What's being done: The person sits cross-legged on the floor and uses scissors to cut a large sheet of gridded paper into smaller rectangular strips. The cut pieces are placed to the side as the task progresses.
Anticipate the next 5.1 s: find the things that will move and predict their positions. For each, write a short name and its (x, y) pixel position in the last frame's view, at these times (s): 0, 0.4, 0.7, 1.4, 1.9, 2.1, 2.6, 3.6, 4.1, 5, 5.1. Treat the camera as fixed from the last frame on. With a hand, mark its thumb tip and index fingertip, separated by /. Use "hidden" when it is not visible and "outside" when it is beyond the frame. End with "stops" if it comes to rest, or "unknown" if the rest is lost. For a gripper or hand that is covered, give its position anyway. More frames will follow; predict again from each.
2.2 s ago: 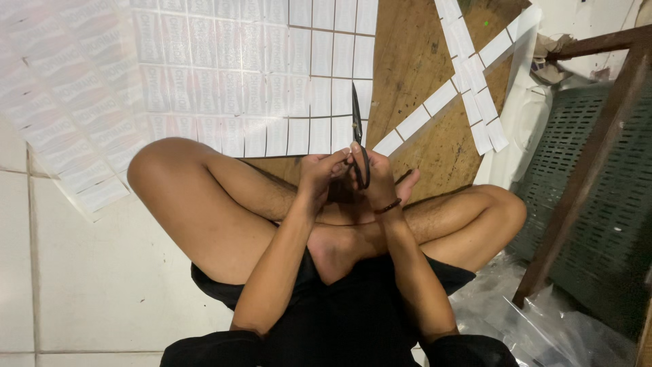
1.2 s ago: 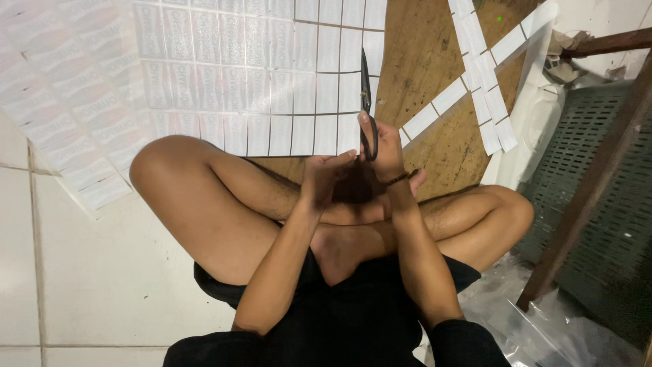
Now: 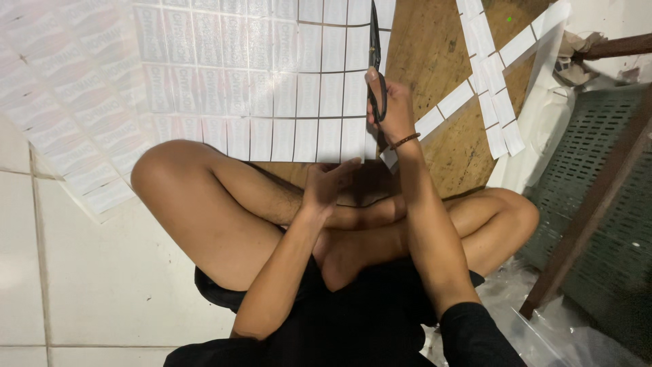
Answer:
black metal scissors: (375, 61) (377, 40) (379, 24) outside outside outside outside outside (396, 34) (463, 118) (461, 131)
large gridded label sheet: (263, 53) (262, 48) (261, 42) (258, 32) (257, 28) (256, 27) (255, 25) (255, 23) (251, 15) (290, 32) (288, 29)
white paper strip: hidden hidden hidden hidden hidden hidden hidden hidden (385, 43) (485, 83) (489, 88)
left hand: (358, 159)/(355, 169) (360, 160)/(350, 171) (360, 162)/(343, 176) (357, 162)/(333, 182) (358, 164)/(335, 182) (357, 164)/(338, 183) (357, 168)/(339, 180) (357, 170)/(345, 180) (315, 154)/(316, 159) (368, 172)/(365, 178) (366, 169)/(364, 174)
right hand: (370, 70)/(368, 102) (370, 48)/(374, 84) (372, 30)/(378, 69) outside/(375, 38) outside/(378, 12) outside/(380, 3) outside outside (391, 49)/(378, 71) (456, 123)/(445, 132) (446, 132)/(434, 146)

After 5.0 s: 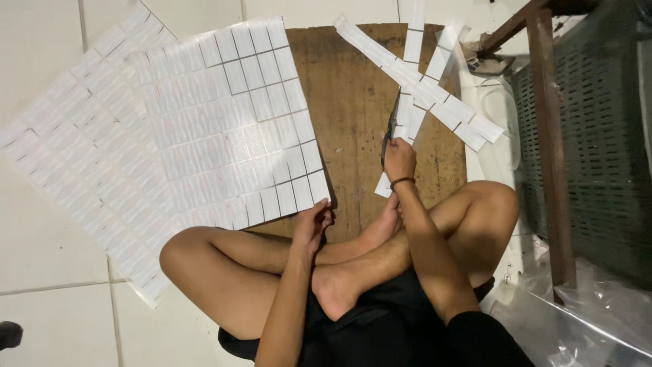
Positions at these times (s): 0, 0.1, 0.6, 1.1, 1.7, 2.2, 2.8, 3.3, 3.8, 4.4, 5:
black metal scissors: (389, 133) (383, 142) (309, 134) (365, 130) (358, 154) (352, 161) (348, 253) (349, 253) (336, 228) (340, 223) (342, 224)
large gridded label sheet: (232, 127) (232, 126) (221, 131) (248, 120) (252, 118) (253, 118) (250, 127) (260, 136) stops
left hand: (328, 200)/(329, 205) (328, 198)/(329, 203) (312, 193)/(305, 189) (253, 203)/(255, 210) (258, 193)/(262, 203) (296, 190)/(298, 197) (312, 186)/(317, 194) (328, 196)/(324, 204) (332, 193)/(328, 198) stops
right hand: (384, 138)/(383, 149) (371, 147)/(372, 161) (297, 172)/(306, 159) (349, 162)/(358, 149) (343, 183)/(352, 173) (338, 192)/(348, 182) (349, 265)/(351, 285) (342, 259)/(342, 276) (328, 248)/(333, 267) (336, 237)/(336, 251) (339, 237)/(336, 252)

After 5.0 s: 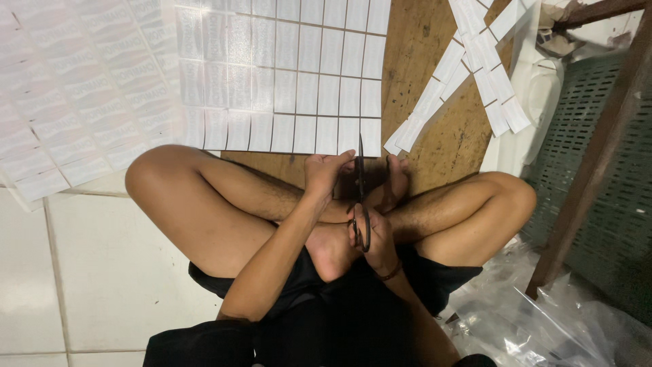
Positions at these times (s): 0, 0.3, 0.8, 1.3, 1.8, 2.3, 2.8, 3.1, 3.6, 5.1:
black metal scissors: (362, 192) (360, 192) (360, 192) (364, 181) (364, 169) (365, 156) (366, 137) (367, 125) (368, 109) (377, 47)
large gridded label sheet: (280, 51) (281, 51) (282, 51) (284, 49) (284, 45) (286, 41) (285, 32) (285, 30) (284, 26) (280, 22)
left hand: (354, 153)/(348, 156) (355, 153)/(348, 156) (357, 152)/(352, 158) (357, 156)/(351, 160) (357, 156)/(349, 160) (358, 156)/(350, 159) (358, 157)/(350, 159) (356, 158)/(349, 161) (358, 157)/(351, 160) (350, 159)/(343, 168)
right hand: (356, 206)/(347, 221) (354, 207)/(346, 222) (354, 206)/(347, 220) (358, 193)/(352, 209) (358, 180)/(352, 196) (360, 164)/(354, 182) (358, 144)/(353, 165) (363, 134)/(358, 158) (364, 118)/(359, 144) (371, 54)/(366, 81)

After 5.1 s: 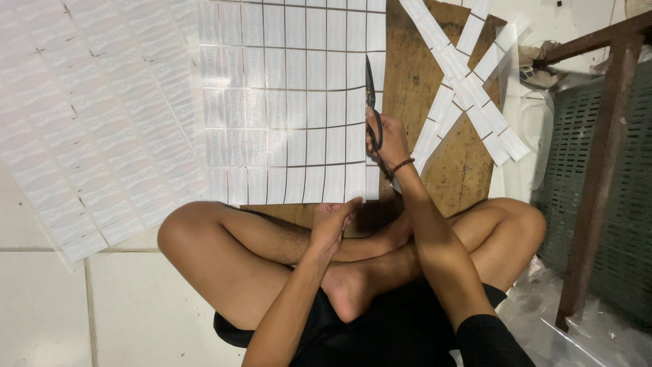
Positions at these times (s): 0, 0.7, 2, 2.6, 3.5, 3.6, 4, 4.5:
black metal scissors: (372, 104) (369, 74) (366, 24) (368, 0) (351, 157) (365, 155) (434, 166) (376, 259)
white paper strip: hidden hidden hidden hidden (396, 88) (415, 87) (427, 104) (427, 104)
left hand: (359, 201)/(353, 210) (362, 198)/(359, 206) (357, 200)/(349, 217) (357, 203)/(351, 219) (307, 182)/(303, 197) (319, 189)/(315, 201) (338, 195)/(347, 201) (353, 192)/(343, 196)
right hand: (368, 110)/(366, 133) (364, 80)/(364, 104) (360, 26)/(366, 55) outside/(363, 28) (370, 181)/(376, 162) (385, 181)/(395, 163) (424, 189)/(426, 184) (372, 267)/(364, 282)

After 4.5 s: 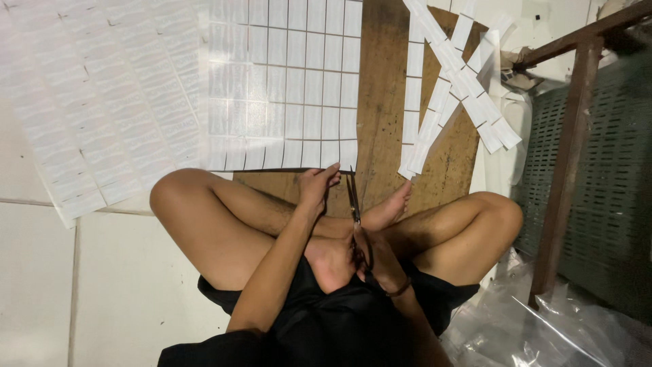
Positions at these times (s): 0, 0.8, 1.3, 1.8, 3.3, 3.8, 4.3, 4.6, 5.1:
black metal scissors: (357, 219) (350, 194) (351, 193) (351, 194) (350, 172) (350, 157) (349, 140) (348, 133) (349, 118)
left hand: (341, 164)/(332, 169) (345, 160)/(339, 166) (347, 160)/(341, 167) (346, 162)/(341, 169) (346, 167)/(341, 174) (346, 169)/(342, 176) (346, 169)/(341, 179) stops
right hand: (353, 225)/(344, 241) (345, 204)/(339, 220) (346, 205)/(341, 220) (345, 207)/(342, 223) (346, 178)/(344, 197) (346, 164)/(343, 182) (345, 148)/(344, 171) (345, 142)/(345, 164) (345, 128)/(345, 152)

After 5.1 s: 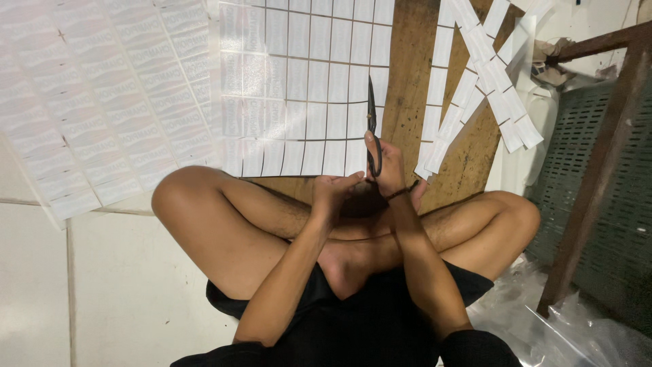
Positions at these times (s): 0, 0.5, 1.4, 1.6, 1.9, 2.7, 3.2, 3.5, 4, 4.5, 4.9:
black metal scissors: (372, 122) (372, 103) (375, 61) (375, 53) (376, 38) outside outside outside (400, 76) (424, 114) (409, 197)
large gridded label sheet: (301, 73) (296, 73) (294, 68) (294, 65) (296, 65) (292, 59) (288, 56) (290, 58) (289, 52) (303, 71) (304, 61)
white paper strip: hidden hidden hidden hidden hidden hidden hidden hidden (381, 48) (452, 59) (457, 89)
left hand: (362, 176)/(354, 185) (362, 180)/(354, 187) (362, 175)/(356, 186) (361, 176)/(355, 187) (359, 179)/(354, 192) (358, 176)/(338, 191) (355, 173)/(337, 192) (354, 175)/(343, 193) (317, 151)/(308, 166) (356, 179)/(347, 188) (348, 170)/(345, 180)
right hand: (367, 133)/(365, 159) (368, 113)/(366, 138) (370, 68)/(370, 96) (370, 60)/(370, 87) (369, 43)/(369, 71) outside/(370, 33) outside/(367, 13) outside (373, 89)/(381, 94) (427, 140)/(429, 139) (400, 211)/(395, 221)

